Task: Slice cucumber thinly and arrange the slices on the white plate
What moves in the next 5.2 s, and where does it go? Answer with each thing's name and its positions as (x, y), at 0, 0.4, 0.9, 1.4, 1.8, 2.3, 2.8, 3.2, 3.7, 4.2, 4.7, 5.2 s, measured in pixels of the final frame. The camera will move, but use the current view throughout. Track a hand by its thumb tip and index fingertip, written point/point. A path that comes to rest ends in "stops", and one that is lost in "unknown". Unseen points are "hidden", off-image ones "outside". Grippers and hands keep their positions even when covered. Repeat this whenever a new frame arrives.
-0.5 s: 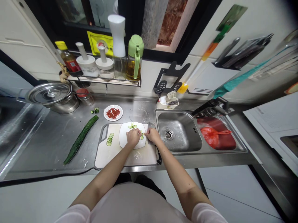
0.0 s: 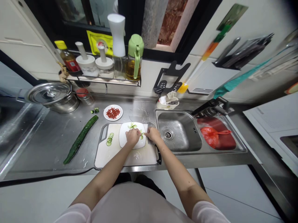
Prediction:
left hand: (140, 133)/(139, 134) (140, 133)/(140, 134) (140, 133)/(139, 134) (140, 133)/(139, 134) (140, 133)/(139, 134) (139, 133)/(139, 134) (140, 133)/(139, 134) (135, 128)/(135, 129) (106, 137)/(106, 137) (102, 144)/(102, 143) (108, 143)/(106, 143) (113, 139)/(110, 139)
right hand: (145, 134)/(148, 133) (143, 136)/(146, 136) (143, 136)/(146, 136) (145, 133)/(147, 134) (143, 135)/(146, 136) (143, 135)/(146, 136) (143, 136)/(146, 136) (145, 133)/(148, 135) (153, 134)/(155, 138) (153, 141)/(155, 145) (152, 143)/(154, 147) (149, 142)/(150, 145)

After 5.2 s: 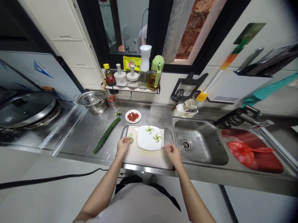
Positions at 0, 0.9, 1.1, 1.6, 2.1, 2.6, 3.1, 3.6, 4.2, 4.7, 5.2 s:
thin cucumber slice: (130, 141) (145, 136) (146, 135) (147, 136) (149, 137) (151, 145) (151, 146) (151, 146) (151, 149) (150, 148) (149, 151)
left hand: (133, 138)/(130, 138) (145, 136)/(144, 134) (146, 136)/(145, 134) (146, 134)/(146, 134) (148, 136)/(147, 136) (153, 145)/(152, 142) (150, 145)/(150, 145) (150, 144)/(151, 145) (150, 147)/(151, 149) (149, 146)/(151, 147) (149, 147)/(148, 148)
right hand: (165, 145)/(167, 149) (146, 136)/(146, 137) (148, 135)/(147, 137) (149, 134)/(149, 137) (149, 137)/(150, 140) (151, 144)/(154, 148) (151, 144)/(154, 149) (152, 144)/(153, 147) (153, 147)/(154, 150) (152, 146)/(153, 147) (151, 149)/(153, 152)

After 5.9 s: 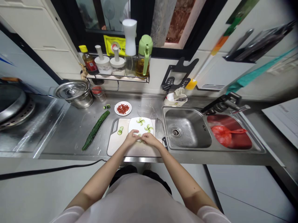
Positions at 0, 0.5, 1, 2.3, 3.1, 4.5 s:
left hand: (142, 137)/(139, 132) (137, 135)/(138, 131) (138, 135)/(139, 133) (139, 135)/(139, 135) (139, 135)/(139, 135) (118, 136)/(118, 134)
right hand: (141, 138)/(143, 141) (141, 138)/(142, 140) (141, 137)/(143, 137) (141, 135)/(141, 136) (142, 138)/(142, 137) (154, 135)/(152, 136)

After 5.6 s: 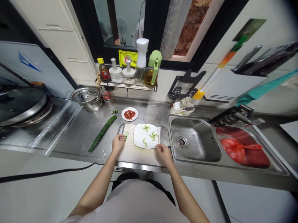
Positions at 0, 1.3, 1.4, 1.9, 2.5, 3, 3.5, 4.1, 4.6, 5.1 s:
thin cucumber slice: (125, 138) (146, 133) (146, 133) (147, 131) (148, 133) (147, 134) (146, 142) stops
left hand: (125, 136)/(124, 136) (145, 134)/(145, 132) (145, 133)/(145, 132) (146, 131)/(146, 131) (146, 131)/(146, 131) (145, 133)/(145, 132) (146, 140)/(145, 136) (146, 142)/(144, 135) (143, 143)/(143, 141) (142, 143)/(144, 143)
right hand: (157, 146)/(156, 148) (147, 133)/(146, 134) (147, 133)/(146, 134) (149, 131)/(149, 133) (149, 132)/(149, 133) (147, 132)/(148, 133) (147, 142)/(147, 144) (144, 141)/(147, 143) (147, 141)/(147, 141) (147, 142)/(147, 142)

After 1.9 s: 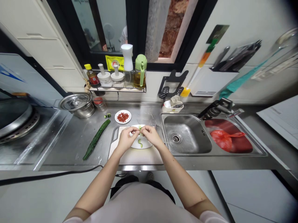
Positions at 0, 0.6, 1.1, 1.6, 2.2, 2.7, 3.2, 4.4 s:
thin cucumber slice: (140, 131) (141, 132) (140, 133) (140, 142) stops
left hand: (139, 131)/(139, 131) (139, 131)/(140, 131) (138, 133)/(138, 132) (140, 139)/(139, 136) (141, 142)/(138, 135) (138, 143)/(138, 142) (138, 144)/(139, 144) (138, 142)/(138, 141)
right hand: (142, 131)/(142, 133) (142, 131)/(142, 132) (140, 132)/(141, 133) (141, 141)/(142, 143) (139, 141)/(142, 143) (142, 141)/(142, 141) (142, 142)/(142, 142) (144, 141)/(146, 139)

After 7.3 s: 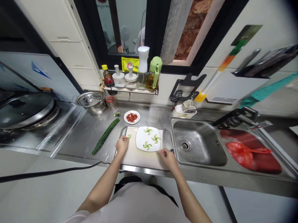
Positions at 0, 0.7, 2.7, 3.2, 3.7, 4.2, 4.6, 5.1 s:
thin cucumber slice: (129, 137) (140, 142) hidden (143, 135) (145, 134) (145, 136) (142, 138) (142, 139)
left hand: (128, 139)/(127, 139) (140, 142)/(139, 140) unknown
right hand: (160, 151)/(161, 155) (143, 142)/(142, 143) (146, 145)/(145, 146) (144, 135)/(144, 136) (146, 135)/(146, 137) (145, 135)/(146, 137) (144, 137)/(144, 140) (144, 139)/(143, 141)

